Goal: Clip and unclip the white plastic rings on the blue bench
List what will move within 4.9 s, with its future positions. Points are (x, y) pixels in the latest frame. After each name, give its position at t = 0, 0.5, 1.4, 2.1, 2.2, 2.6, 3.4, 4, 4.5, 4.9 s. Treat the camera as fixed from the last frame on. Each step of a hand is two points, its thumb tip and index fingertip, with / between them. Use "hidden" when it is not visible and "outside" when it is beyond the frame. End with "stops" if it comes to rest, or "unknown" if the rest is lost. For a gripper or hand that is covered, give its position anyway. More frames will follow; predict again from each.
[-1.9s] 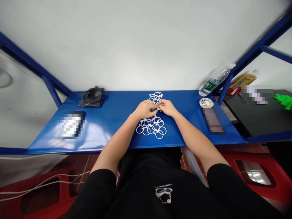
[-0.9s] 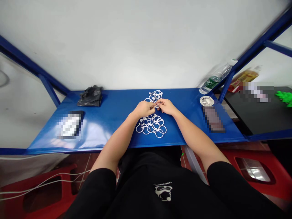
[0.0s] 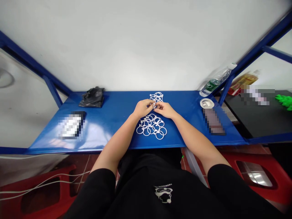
white plastic ring: (155, 105) (155, 104) (150, 101) hidden hidden hidden hidden hidden hidden hidden
left hand: (152, 105)/(155, 103) (153, 103)/(156, 101) (148, 99)/(150, 98) (154, 106)/(154, 108) (153, 104)/(155, 106) (152, 106)/(154, 106) (150, 104)/(154, 104) (149, 103)/(152, 104) (148, 99)/(150, 98) (151, 103)/(152, 102)
right hand: (154, 110)/(154, 107) (157, 106)/(157, 108) (156, 107)/(153, 105) (160, 106)/(156, 104) (158, 105)/(155, 104) (156, 106)/(154, 105) (153, 108)/(155, 108) (153, 108)/(154, 109) (163, 100)/(163, 95) (158, 114)/(157, 112)

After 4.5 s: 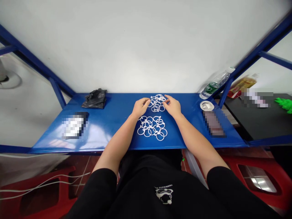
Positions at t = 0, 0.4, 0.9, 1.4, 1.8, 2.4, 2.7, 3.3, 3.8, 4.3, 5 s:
white plastic ring: (156, 119) (156, 118) (159, 115) (158, 109) (156, 108) (158, 107) (161, 105) (162, 108) (162, 108) (162, 107) hidden
white plastic ring: hidden hidden hidden hidden hidden hidden (139, 118) (136, 122) (134, 124) (142, 112) (153, 109)
left hand: (149, 101)/(150, 100) (152, 104)/(153, 104) (154, 105)/(155, 106) (158, 108)/(158, 108) (155, 106)/(156, 106) (158, 108)/(158, 108) (153, 104)/(153, 105) (139, 118)/(140, 114) (137, 122)/(138, 117) (142, 113)/(143, 109) (153, 109)/(155, 108)
right hand: (164, 102)/(163, 97) (159, 115)/(158, 113) (161, 113)/(161, 115) (160, 106)/(159, 107) (159, 107)/(158, 110) (161, 107)/(159, 110) (164, 104)/(160, 102) (162, 103)/(162, 103) (161, 104)/(162, 104) (160, 105)/(160, 105) (154, 110)/(156, 109)

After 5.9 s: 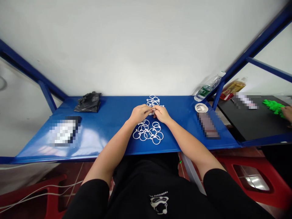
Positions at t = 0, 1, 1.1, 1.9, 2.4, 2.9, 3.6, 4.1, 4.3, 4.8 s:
white plastic ring: hidden (147, 121) (147, 121) (147, 121) (147, 121) (147, 121) (149, 112) stops
left hand: (152, 110)/(153, 109) (144, 108)/(145, 107) (144, 107)/(146, 103) (150, 108)/(146, 115) (152, 112)/(149, 116) (150, 120)/(148, 116) (149, 111)/(150, 111) (149, 111)/(151, 108) (149, 110)/(151, 108) (146, 111)/(150, 111)
right hand: (155, 111)/(151, 112) (156, 108)/(152, 102) (153, 110)/(150, 104) (154, 110)/(149, 107) (157, 111)/(152, 112) (158, 105)/(156, 100) (151, 112)/(150, 112) (151, 111)/(152, 112) (152, 111)/(153, 112) (150, 113)/(152, 113)

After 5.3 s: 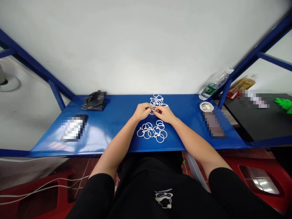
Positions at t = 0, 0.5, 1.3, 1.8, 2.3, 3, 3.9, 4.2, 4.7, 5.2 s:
white plastic ring: (160, 123) (160, 123) (156, 113) (154, 110) (155, 110) (156, 112) (157, 113) (157, 111) (156, 108) hidden
left hand: (149, 109)/(153, 110) (154, 109)/(155, 107) (154, 112)/(155, 112) (150, 107)/(152, 107) (152, 107)/(152, 108) (155, 109)/(155, 109) (156, 110)/(155, 113) (157, 111)/(156, 112) (152, 107)/(152, 104) (161, 124)/(161, 123)
right hand: (153, 113)/(155, 113) (158, 106)/(160, 106) (158, 106)/(158, 109) (154, 110)/(155, 111) (157, 109)/(156, 111) (158, 109)/(155, 112) (158, 111)/(156, 113) (159, 112)/(156, 113) (163, 105)/(158, 101) (164, 105)/(160, 99)

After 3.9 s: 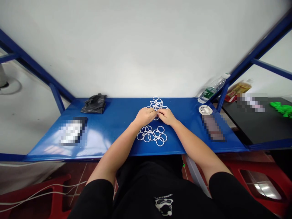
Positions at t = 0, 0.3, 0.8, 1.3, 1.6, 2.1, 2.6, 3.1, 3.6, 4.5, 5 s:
white plastic ring: (161, 130) (161, 130) (161, 130) (161, 130) (157, 118) (156, 112) (158, 111) (158, 111) (154, 112) stops
left hand: (156, 113)/(154, 116) (157, 114)/(156, 115) (152, 110)/(152, 107) (161, 127)/(161, 126) (155, 115)/(155, 117) (156, 111)/(155, 110) (158, 113)/(157, 116) (156, 112)/(158, 110) (151, 109)/(154, 110) (152, 113)/(156, 113) (151, 110)/(155, 105)
right hand: (158, 114)/(155, 116) (159, 115)/(155, 116) (163, 108)/(158, 104) (163, 108)/(159, 102) (160, 108)/(158, 105) (158, 109)/(156, 109) (159, 107)/(158, 108) (160, 109)/(158, 106) (155, 112)/(155, 113) (155, 114)/(157, 117) (156, 112)/(155, 113)

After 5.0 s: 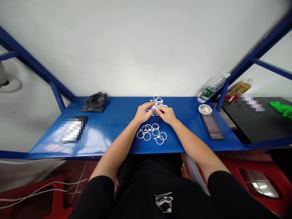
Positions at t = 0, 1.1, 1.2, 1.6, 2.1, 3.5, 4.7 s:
white plastic ring: (156, 127) (156, 113) (155, 112) (155, 110) (155, 110) (153, 105) hidden
white plastic ring: (155, 132) (155, 117) (154, 120) (154, 123) (154, 123) (154, 123) (156, 110)
left hand: (152, 109)/(155, 103) (154, 111)/(155, 111) (154, 111)/(155, 111) (153, 108)/(154, 107) (157, 111)/(156, 112) (153, 106)/(153, 108) (154, 111)/(155, 113)
right hand: (156, 110)/(155, 111) (157, 110)/(155, 109) (156, 111)/(154, 111) (155, 117)/(157, 116) (158, 113)/(157, 112) (160, 109)/(157, 104) (158, 110)/(158, 109)

